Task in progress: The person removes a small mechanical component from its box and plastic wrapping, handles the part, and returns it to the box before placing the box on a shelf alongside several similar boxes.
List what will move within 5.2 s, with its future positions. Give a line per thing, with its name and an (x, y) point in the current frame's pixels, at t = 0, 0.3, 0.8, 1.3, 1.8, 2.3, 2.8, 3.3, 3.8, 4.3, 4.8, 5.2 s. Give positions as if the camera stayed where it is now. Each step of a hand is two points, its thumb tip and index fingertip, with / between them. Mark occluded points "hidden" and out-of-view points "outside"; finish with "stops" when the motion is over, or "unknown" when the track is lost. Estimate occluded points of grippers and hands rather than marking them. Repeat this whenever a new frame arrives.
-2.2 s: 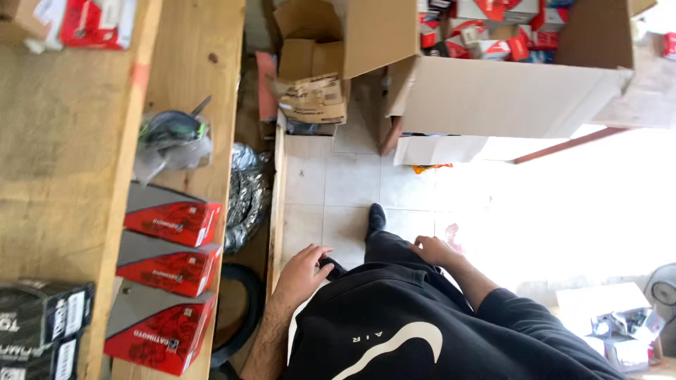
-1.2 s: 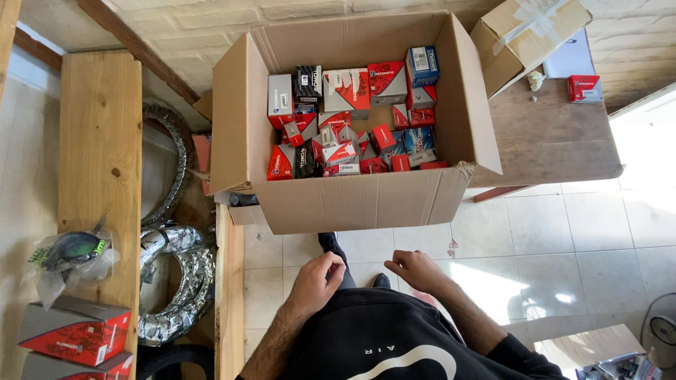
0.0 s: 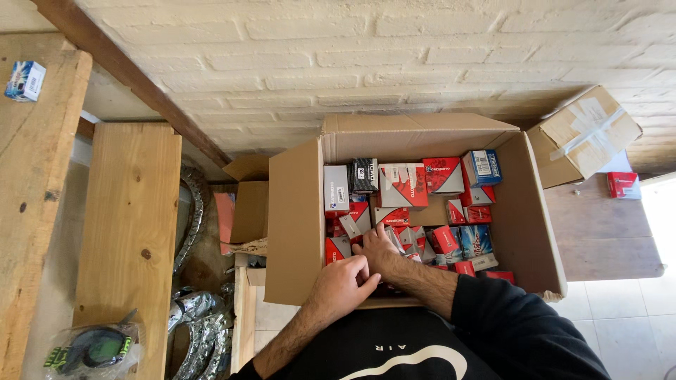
small black TOWO box: (356, 244) (361, 246) (374, 252) (442, 289) (584, 372) outside outside (673, 315) outside outside (671, 239) (623, 229)
clear plastic bag: hidden hidden hidden hidden hidden hidden hidden hidden hidden outside (665, 236) (625, 232)
left hand: (377, 277)/(361, 282) (375, 272)/(366, 274) (378, 266)/(361, 230) (432, 303)/(424, 249) outside/(569, 326) outside outside (635, 314)/(664, 292) outside outside outside/(673, 245) (646, 238)/(640, 237)
right hand: (368, 275)/(361, 248) (375, 288)/(365, 251) (379, 284)/(375, 239) (439, 299)/(453, 248) (583, 375)/(582, 326) outside outside (652, 309)/(668, 289) outside/(674, 242) outside (669, 224)/(657, 217) (623, 220)/(614, 219)

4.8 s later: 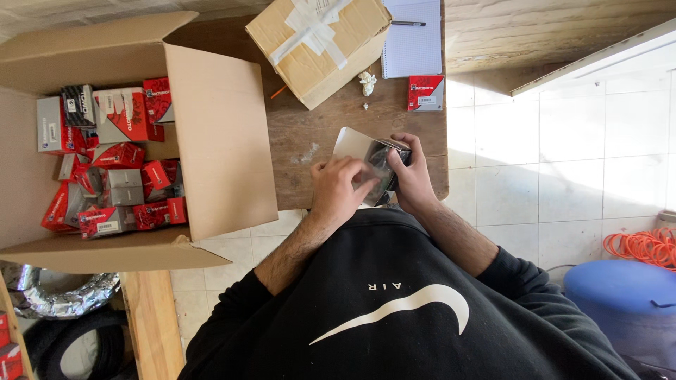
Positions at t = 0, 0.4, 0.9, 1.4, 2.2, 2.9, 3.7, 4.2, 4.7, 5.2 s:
small black TOWO box: (378, 167) (336, 153) (326, 148) (340, 172) hidden hidden hidden (304, 172) stops
clear plastic bag: (379, 164) (355, 158) (349, 159) (333, 153) (348, 162) (357, 148) (351, 168) (350, 186) (351, 180) (361, 178)
white ignition switch with blue cap and cable: hidden hidden hidden (339, 157) (362, 175) (349, 166) (334, 173) (342, 185) (347, 178) (362, 176)
left hand: (377, 183)/(369, 175) (347, 168)/(340, 166) (343, 168)/(333, 170) (316, 150)/(312, 150) (301, 159)/(288, 160) (322, 162)/(347, 158) (316, 162)/(333, 141) (324, 164)/(329, 167) (315, 152)/(318, 152) (349, 170)/(344, 171)
right hand: (391, 148)/(397, 138) (375, 142)/(376, 139) (364, 153)/(370, 136) (358, 174)/(369, 152) (379, 161)/(370, 157) (344, 192)/(362, 175) (334, 192)/(349, 156) (331, 210)/(339, 176) (333, 195)/(343, 180) (347, 194)/(357, 176)

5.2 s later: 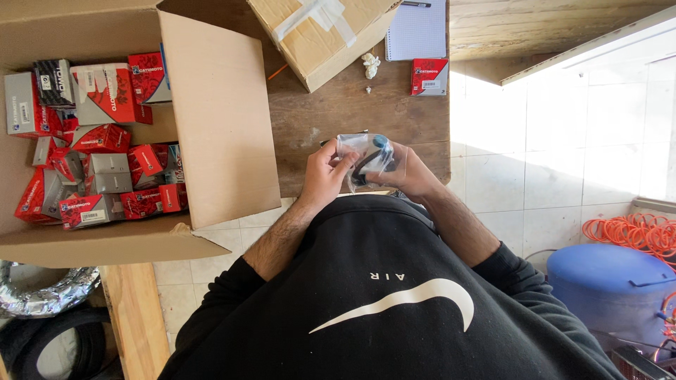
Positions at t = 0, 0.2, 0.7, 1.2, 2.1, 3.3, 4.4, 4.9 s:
clear plastic bag: (371, 161) (377, 161) (383, 146) (336, 136) (343, 103) (333, 117) stops
white ignition switch with blue cap and cable: (373, 159) (382, 159) (391, 152) (396, 159) (395, 165) (344, 159) (349, 183) (339, 177)
black-headed keys on a ring: hidden hidden hidden (412, 158) (409, 163) (391, 161) hidden (384, 167)
left hand: (358, 153)/(352, 154) (352, 153)/(346, 159) (367, 172)/(355, 169) (300, 149)/(294, 149) (349, 151)/(342, 146) (315, 139)/(351, 141) (361, 192)/(364, 184) (350, 187)/(350, 180)
right hand: (358, 177)/(367, 159) (363, 171)/(375, 153) (375, 167)/(378, 148) (387, 173)/(388, 154) (385, 176)/(384, 158) (390, 164)/(383, 148) (372, 172)/(375, 172) (358, 177)/(360, 175)

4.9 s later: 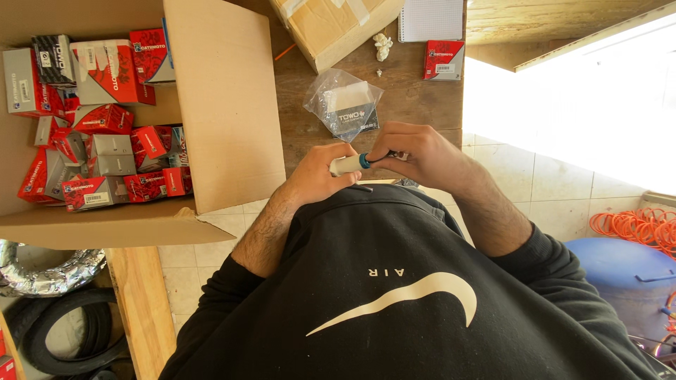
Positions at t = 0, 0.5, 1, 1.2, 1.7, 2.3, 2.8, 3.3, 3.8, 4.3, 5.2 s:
white ignition switch with blue cap and cable: (348, 165) (350, 153) (353, 168) (352, 154) (349, 153) (350, 150) (354, 169) (344, 157) (346, 160) (344, 161) (356, 166)
black-headed keys on a ring: (395, 155) (399, 151) (384, 164) (391, 151) (398, 155) (401, 141) (414, 168) (404, 154) (404, 163) (397, 166) (410, 173)
left hand: (358, 175)/(359, 168) (358, 160)/(357, 151) (362, 183)/(359, 177) (358, 156)/(354, 150) (341, 168)/(344, 134) (336, 155)/(336, 124) (359, 199)/(355, 147) (342, 178)/(330, 143) (340, 168)/(329, 153) (333, 153)/(335, 153) (348, 164)/(344, 159)
right hand: (367, 165)/(370, 163) (375, 148)/(391, 150) (378, 162)/(385, 161) (377, 153)/(392, 149) (387, 157)/(394, 151) (402, 147)/(396, 146) (398, 151)/(388, 146) (388, 160)/(393, 148) (385, 167)/(393, 161) (385, 163)/(390, 163) (398, 171)/(403, 169)

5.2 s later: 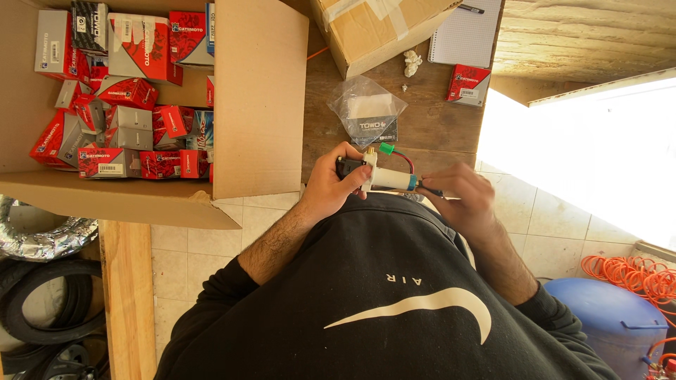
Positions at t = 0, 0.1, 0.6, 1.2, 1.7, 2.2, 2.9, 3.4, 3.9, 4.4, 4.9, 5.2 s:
white ignition switch with blue cap and cable: (377, 174) (378, 175) (379, 173) (380, 172) (374, 173) (368, 164) (397, 169) (412, 182) stops
black-headed keys on a ring: (430, 189) (421, 188) (422, 187) (436, 183) (433, 187) (458, 173) hidden hidden hidden hidden hidden hidden
left hand: (370, 171)/(366, 165) (371, 165)/(368, 166) (373, 169)/(370, 161) (371, 178)/(367, 159) (365, 174)/(362, 161) (355, 158)/(356, 155) (389, 190)/(382, 168) (396, 162)/(391, 151) (407, 148)/(403, 148) (405, 157)/(407, 150) (386, 144)/(389, 149) (344, 106)/(315, 100)
right hand: (418, 185)/(424, 184) (422, 183)/(423, 190) (421, 181)/(424, 186) (428, 179)/(432, 179) (412, 188)/(423, 182) (459, 162)/(455, 170) (400, 172)/(400, 156) (410, 168)/(399, 174) (394, 178)/(395, 179) (401, 174)/(407, 171) (411, 156)/(395, 158) (425, 154)/(393, 164)

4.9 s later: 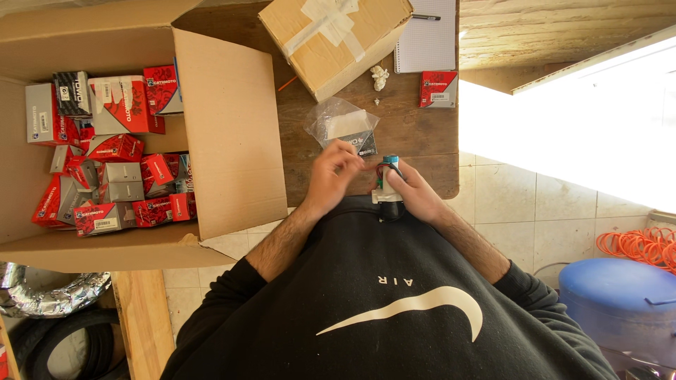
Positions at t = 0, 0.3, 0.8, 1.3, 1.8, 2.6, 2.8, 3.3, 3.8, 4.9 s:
clear plastic bag: (341, 122) (341, 122) (348, 132) (357, 160) (355, 150) (355, 167) (358, 177) (371, 189) (366, 184) (361, 195)
white ignition switch with blue cap and cable: (389, 187) (389, 192) (388, 192) (384, 192) (387, 177) (379, 182) (382, 195) (375, 187) (364, 183) (359, 183)
black-headed keys on a ring: hidden hidden hidden hidden hidden (402, 179) (399, 185) hidden hidden (400, 193)
left hand: (361, 161)/(364, 166) (321, 128)/(294, 126) (333, 142)/(328, 149) (347, 168)/(338, 147) (375, 192)/(374, 193) (369, 194)/(368, 192) (369, 210)/(367, 206) (361, 184)/(352, 183) (348, 172)/(347, 168) (336, 149)/(370, 153)
right hand: (385, 169)/(371, 173) (398, 166)/(370, 180) (391, 186)/(369, 186) (378, 171)/(369, 173) (393, 163)/(384, 167) (383, 174)/(391, 171) (380, 178)/(386, 180) (395, 182)/(403, 197) (391, 178)/(397, 197) (383, 196)/(384, 184)

